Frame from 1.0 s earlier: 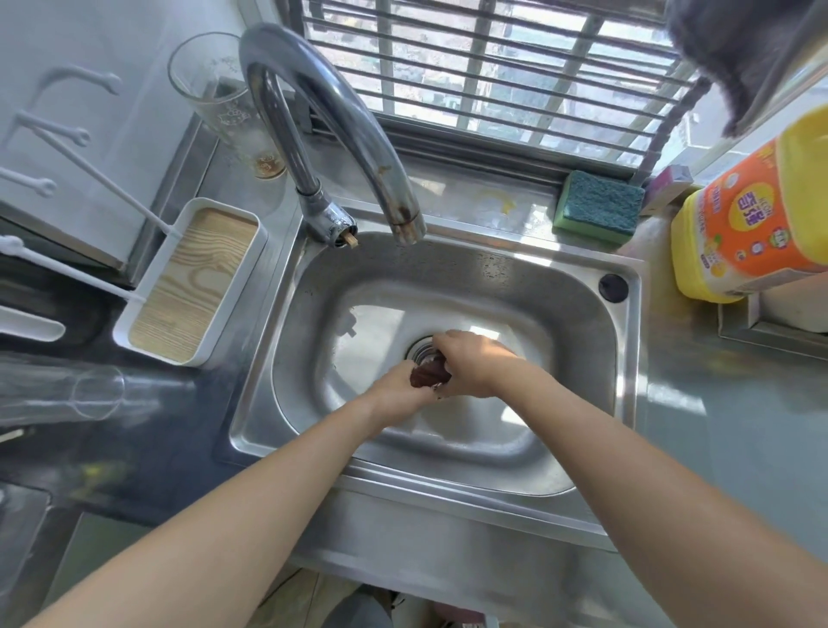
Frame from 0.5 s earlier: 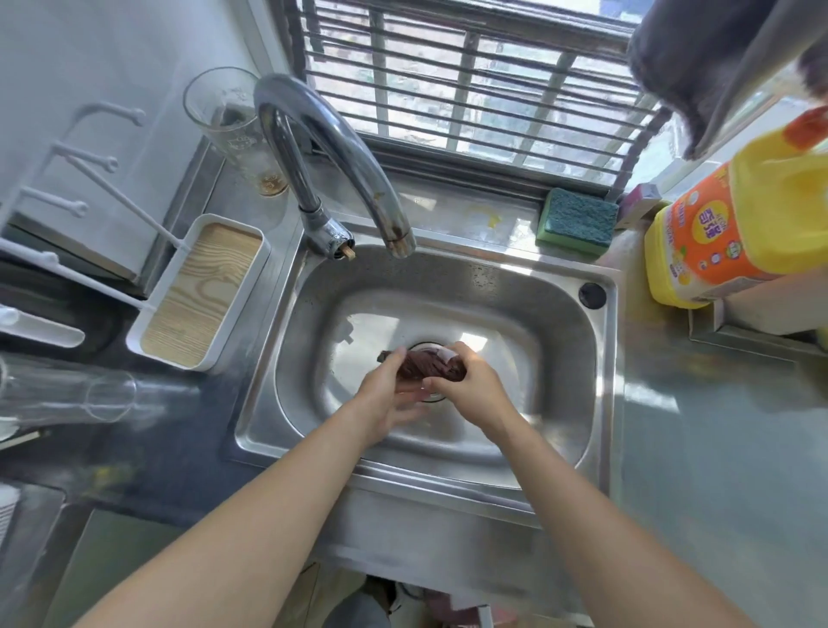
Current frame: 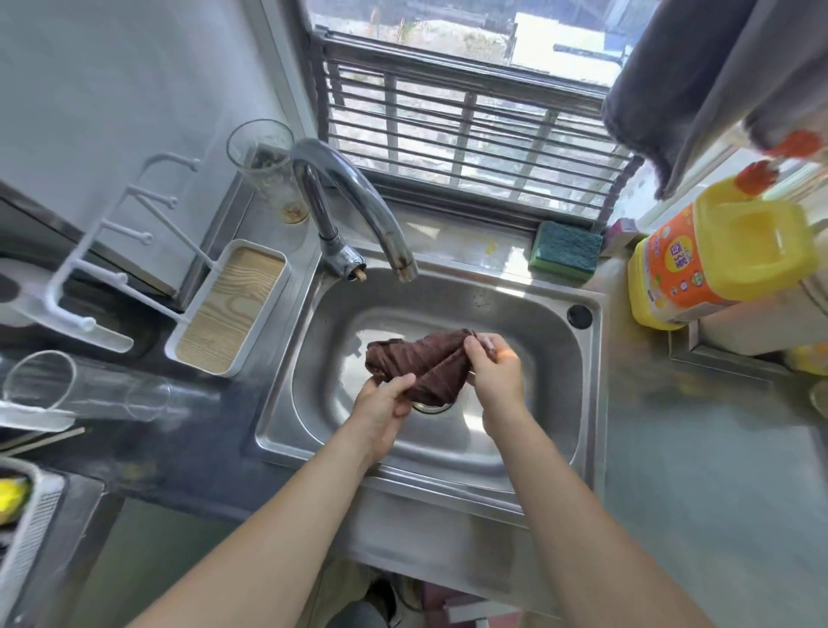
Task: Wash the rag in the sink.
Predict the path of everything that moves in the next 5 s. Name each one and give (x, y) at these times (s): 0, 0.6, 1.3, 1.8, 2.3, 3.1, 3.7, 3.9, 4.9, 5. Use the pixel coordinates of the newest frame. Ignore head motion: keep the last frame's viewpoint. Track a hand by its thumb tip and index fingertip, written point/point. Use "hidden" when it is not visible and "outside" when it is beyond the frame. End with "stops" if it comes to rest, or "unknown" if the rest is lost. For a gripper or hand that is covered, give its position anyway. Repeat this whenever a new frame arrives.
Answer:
dark brown rag: (424, 365) (461, 359) (462, 347) (435, 352) (442, 359) (438, 337) (421, 371) (415, 358) (493, 385) (511, 385)
left hand: (414, 382)/(408, 375) (421, 330)/(433, 306) (408, 365)/(410, 325) (364, 330)/(341, 324) (344, 338)/(343, 311) (353, 303)/(345, 323) (425, 315)/(429, 343) (431, 335)/(424, 341) (472, 353)/(460, 369) (492, 351)/(472, 375)
right hand: (463, 341)/(460, 349) (473, 312)/(471, 344) (509, 310)/(471, 340) (505, 330)/(515, 331) (538, 346)/(522, 339) (523, 344)/(514, 335) (427, 353)/(420, 340) (442, 367)/(414, 357) (506, 416)/(504, 393) (531, 400)/(539, 395)

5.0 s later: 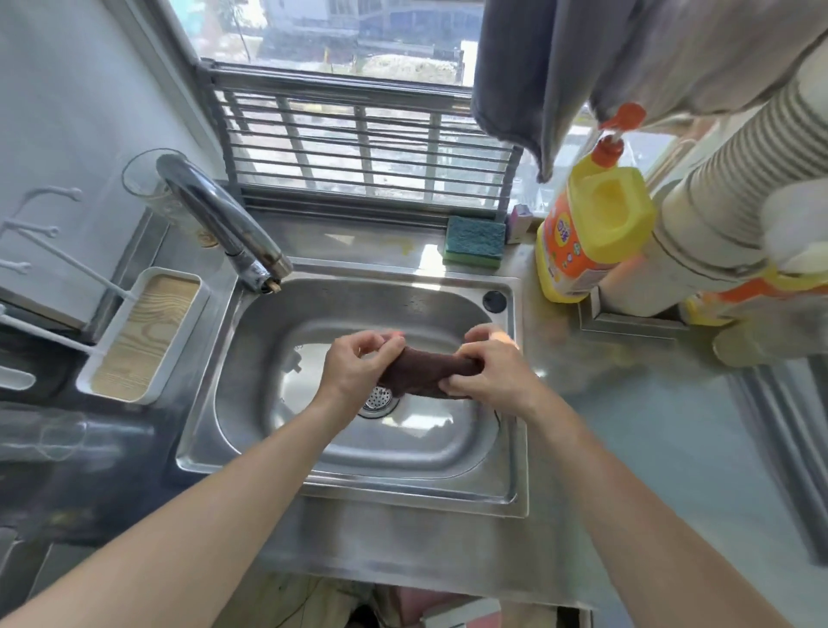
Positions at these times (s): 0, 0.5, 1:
dark brown rag: (424, 372) (571, 389) (580, 351)
left hand: (401, 341)/(386, 367) (548, 373)/(510, 350) (543, 385)/(561, 355)
right hand: (445, 384)/(453, 378) (594, 383)/(599, 365) (609, 374)/(605, 355)

